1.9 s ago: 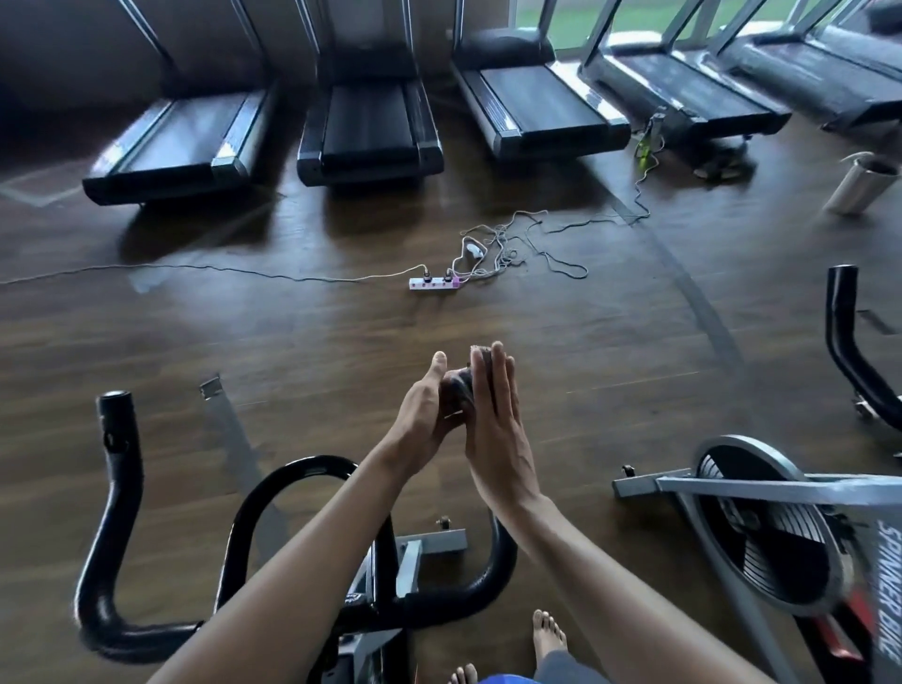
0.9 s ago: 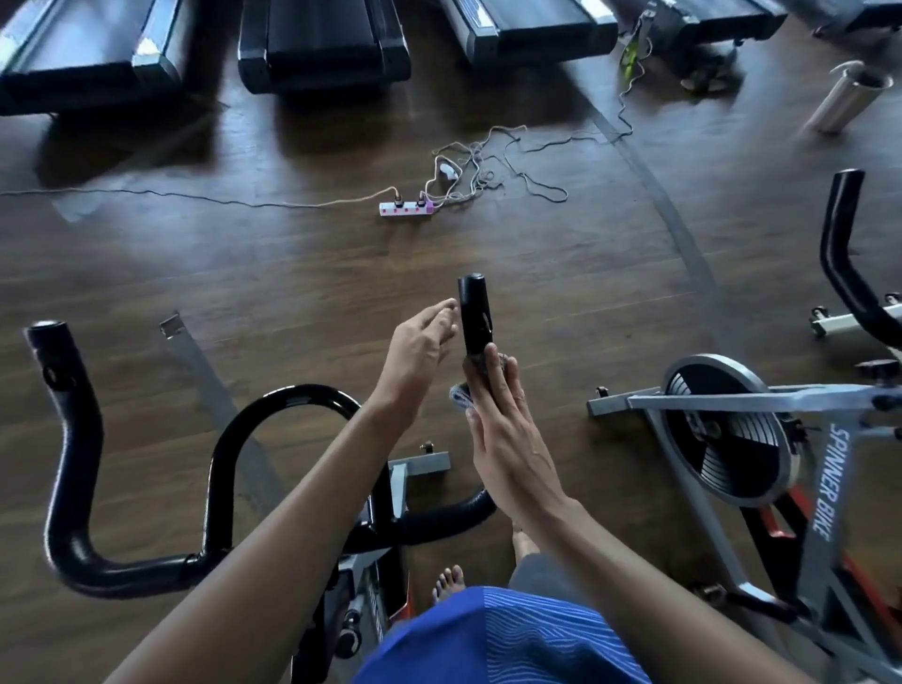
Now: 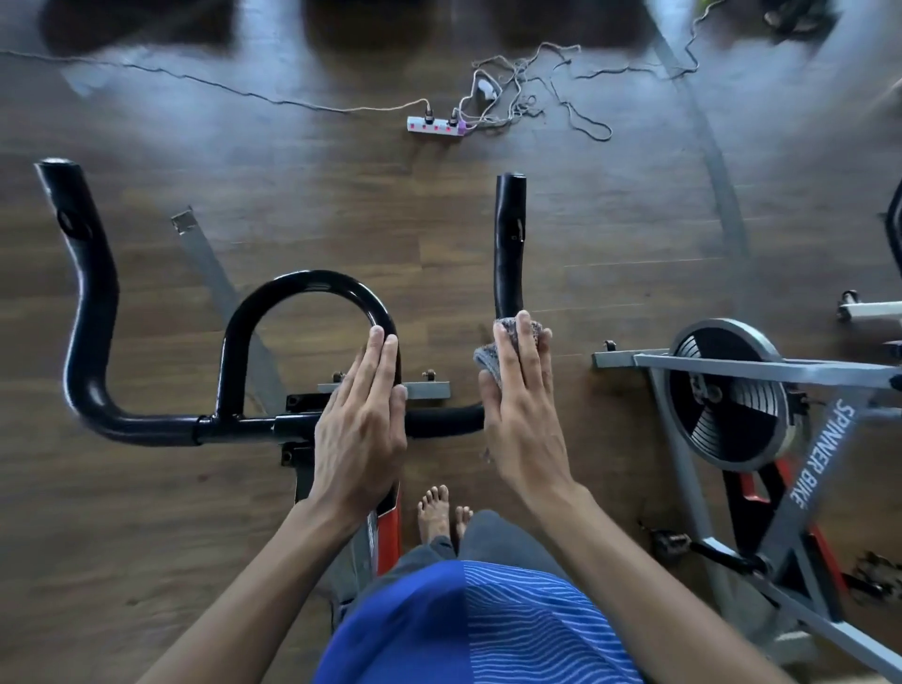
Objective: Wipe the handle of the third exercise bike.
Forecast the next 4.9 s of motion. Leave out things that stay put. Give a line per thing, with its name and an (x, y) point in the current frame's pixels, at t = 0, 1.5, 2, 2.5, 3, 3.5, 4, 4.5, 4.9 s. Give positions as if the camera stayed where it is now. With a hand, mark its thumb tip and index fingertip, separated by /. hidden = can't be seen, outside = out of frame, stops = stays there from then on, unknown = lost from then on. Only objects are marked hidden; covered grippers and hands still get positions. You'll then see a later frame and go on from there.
grey cleaning cloth: (499, 346) (441, 409) (451, 417) (426, 402) (427, 411) (488, 385) (496, 349) (496, 326) (509, 250)
left hand: (396, 386)/(385, 338) (341, 426)/(345, 400) (372, 441)/(361, 402) (339, 448)/(329, 405) (345, 448)/(335, 407) (471, 431)/(445, 400) (515, 395)/(479, 375) (527, 377)/(480, 378) (525, 339)/(490, 344)
right hand: (489, 362)/(504, 317) (443, 437)/(442, 390) (458, 432)/(450, 390) (422, 440)/(391, 397) (428, 439)/(397, 427) (493, 409)/(481, 390) (512, 378)/(494, 352) (510, 337)/(495, 333) (525, 254)/(499, 271)

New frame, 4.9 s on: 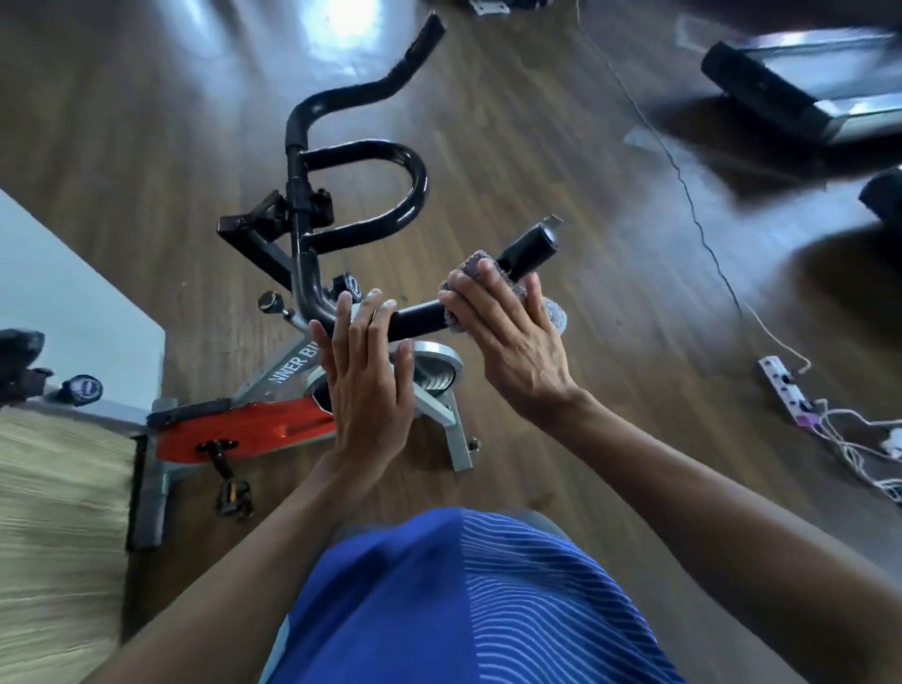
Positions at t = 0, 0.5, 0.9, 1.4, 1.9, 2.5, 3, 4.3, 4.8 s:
grey cleaning cloth: (485, 286) (519, 244) (538, 290) (591, 222) (497, 172) (539, 245) (532, 257) (331, 323) (310, 313)
left hand: (398, 338)/(386, 305) (446, 330)/(428, 295) (466, 304)/(456, 285) (528, 187)/(538, 185) (412, 189)/(410, 178) (537, 246)/(510, 250) (551, 244)/(511, 250) (372, 312)/(332, 322) (345, 334)/(305, 344)
right hand: (492, 310)/(457, 281) (513, 273)/(514, 226) (549, 259)/(538, 216) (599, 194)/(582, 155) (472, 153)/(437, 147) (514, 241)/(486, 255) (503, 237)/(493, 276) (348, 304)/(304, 325) unknown

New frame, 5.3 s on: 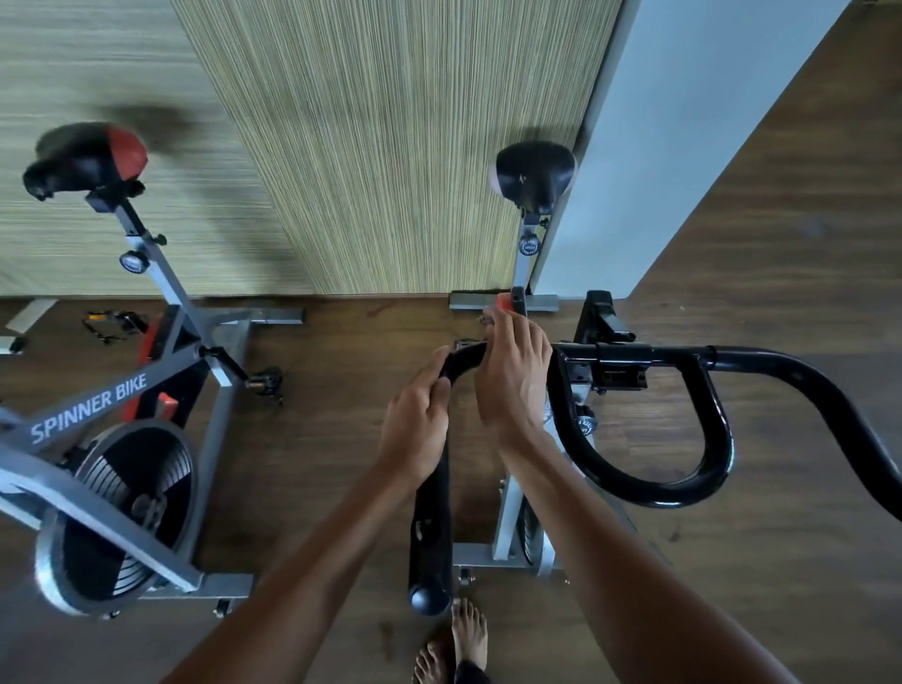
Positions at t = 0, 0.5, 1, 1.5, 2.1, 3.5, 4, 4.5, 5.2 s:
grey cleaning cloth: (476, 336) (475, 339) (493, 341) (462, 636) (409, 591) hidden hidden (458, 378) (523, 344)
left hand: (442, 376)/(446, 344) (441, 377)/(443, 347) (426, 403)/(428, 372) (415, 548)/(457, 534) (421, 547)/(444, 561) (414, 427)/(445, 435) (415, 347)/(464, 350) (410, 326)/(453, 359) (407, 340)/(447, 367)
right hand: (498, 332)/(491, 308) (480, 342)/(487, 325) (506, 356)/(498, 334) (516, 624)/(514, 576) (396, 620)/(442, 565) unknown

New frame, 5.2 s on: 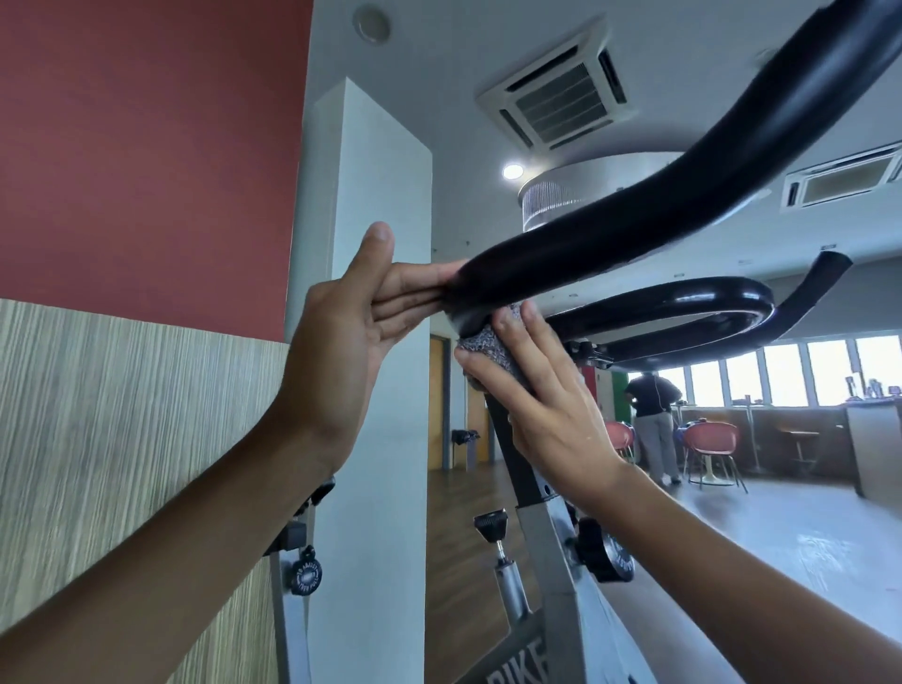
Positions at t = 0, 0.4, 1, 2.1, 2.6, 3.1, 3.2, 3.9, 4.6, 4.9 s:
grey cleaning cloth: (493, 348) (535, 462) hidden outside outside (790, 311) (779, 316) (808, 283) (817, 285) (814, 294)
left hand: (384, 238)/(470, 272) (427, 368)/(455, 355) outside outside (809, 222)/(800, 233) (732, 279)/(719, 289) (732, 280)/(716, 288) (845, 242)/(818, 251) (849, 227)/(814, 243) (845, 239)/(819, 242)
right hand: (530, 385)/(467, 341) (537, 467)/(513, 418) unknown

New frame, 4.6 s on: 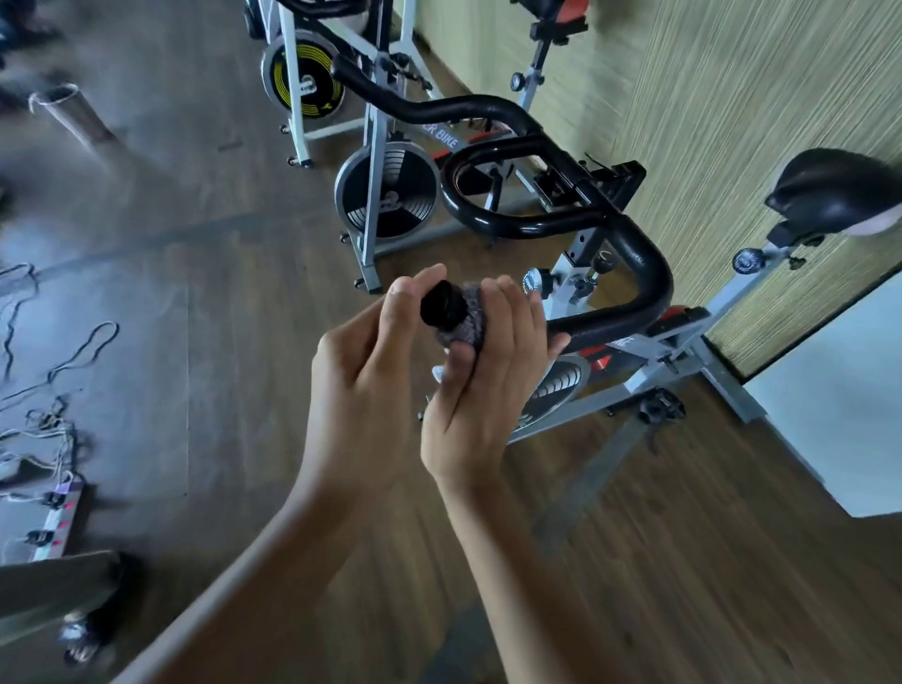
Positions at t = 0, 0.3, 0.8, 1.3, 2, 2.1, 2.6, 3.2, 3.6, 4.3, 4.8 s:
grey cleaning cloth: (467, 319) (472, 328) (549, 329) (640, 309) (653, 278) (645, 256) (593, 219) (682, 174) (542, 311) (525, 348) (573, 336)
left hand: (406, 276)/(455, 269) (418, 297)/(444, 261) (535, 403)/(513, 332) (596, 380)/(564, 318) (651, 304)/(596, 286) (647, 301)/(592, 289) (651, 298)/(591, 294) (639, 322)/(575, 314) (490, 345)/(465, 319) (448, 356)/(462, 304) (503, 332)/(445, 340)
right hand: (475, 337)/(489, 287) (468, 341)/(492, 292) (542, 362)/(568, 318) (632, 341)/(655, 286) (660, 297)/(646, 257) (662, 274)/(628, 250) (610, 221)/(578, 205) (674, 155)/(625, 145) (542, 299)/(481, 263) (549, 337)/(487, 327) (615, 335)/(564, 329)

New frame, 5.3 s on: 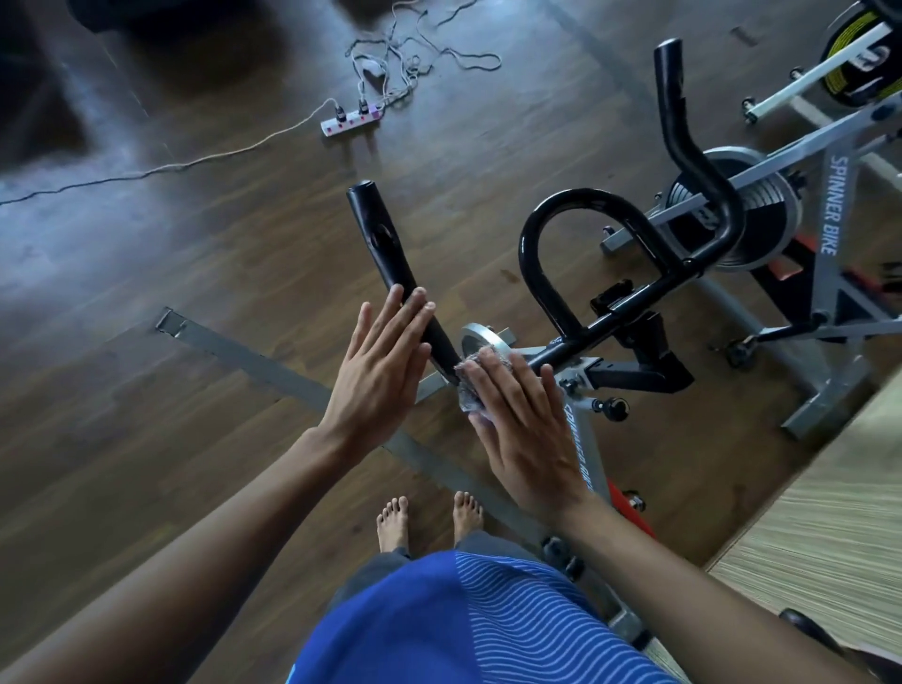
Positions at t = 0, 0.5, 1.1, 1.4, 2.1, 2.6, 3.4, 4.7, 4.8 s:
grey cleaning cloth: (476, 381) (548, 347) (555, 344) (569, 334) (311, 286) (178, 158) (451, 109) (528, 340) (523, 350)
left hand: (422, 344)/(423, 303) (421, 351)/(420, 305) (422, 352)/(420, 307) (421, 353)/(420, 306) (197, 266)/(206, 235) (97, 104)/(121, 78) (505, 68)/(536, 71) (569, 286)/(584, 318) (556, 300)/(575, 342)
right hand: (479, 408)/(478, 359) (545, 361)/(546, 327) (536, 365)/(546, 327) (562, 349)/(560, 316) (294, 254)/(290, 217) (187, 109)/(194, 85) (485, 103)/(523, 114) (582, 361)/(583, 367) (566, 374)/(588, 373)

